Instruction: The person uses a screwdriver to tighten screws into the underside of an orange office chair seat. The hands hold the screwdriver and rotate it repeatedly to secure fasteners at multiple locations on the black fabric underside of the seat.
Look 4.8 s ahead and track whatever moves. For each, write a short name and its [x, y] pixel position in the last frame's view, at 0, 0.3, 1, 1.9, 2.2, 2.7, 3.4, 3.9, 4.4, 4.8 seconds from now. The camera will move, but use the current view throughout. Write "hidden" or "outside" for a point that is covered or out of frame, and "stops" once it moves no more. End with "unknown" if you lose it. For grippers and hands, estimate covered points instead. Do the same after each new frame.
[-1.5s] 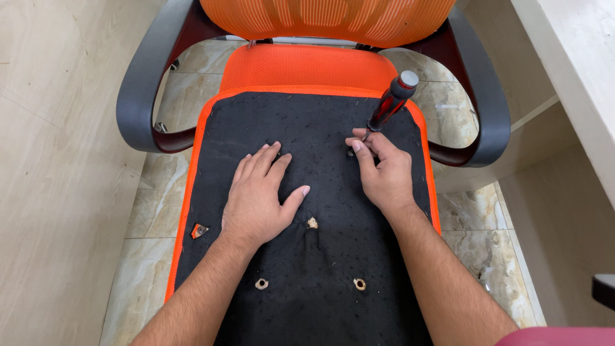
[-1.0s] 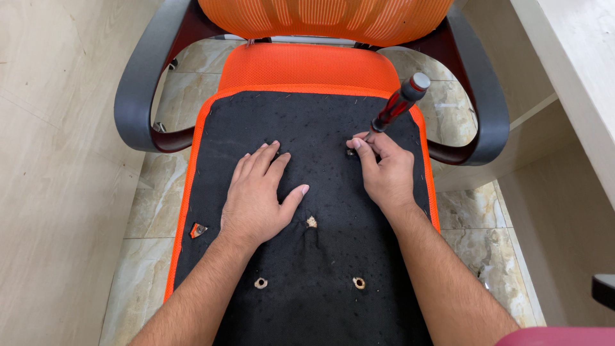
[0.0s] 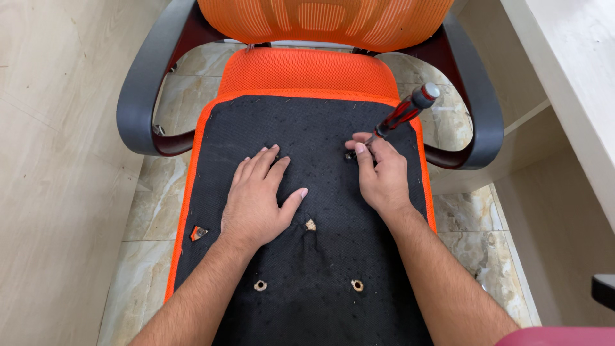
red and black screwdriver: [394, 119] [390, 117] [390, 116] [396, 126] [389, 130] [382, 124] [384, 127] [378, 121] [381, 117] [389, 115]

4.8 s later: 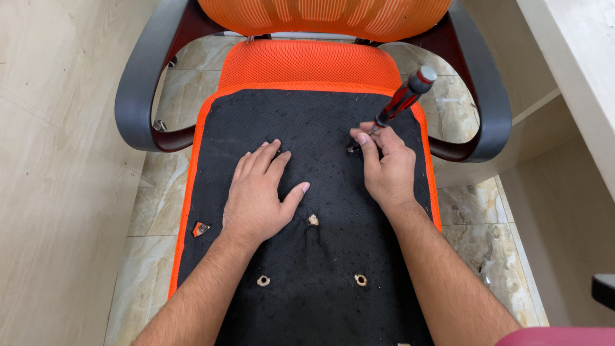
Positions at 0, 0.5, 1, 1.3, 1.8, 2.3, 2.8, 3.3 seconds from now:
red and black screwdriver: [393, 109] [393, 112] [400, 110] [394, 114] [402, 110] [393, 111] [402, 118] [400, 121]

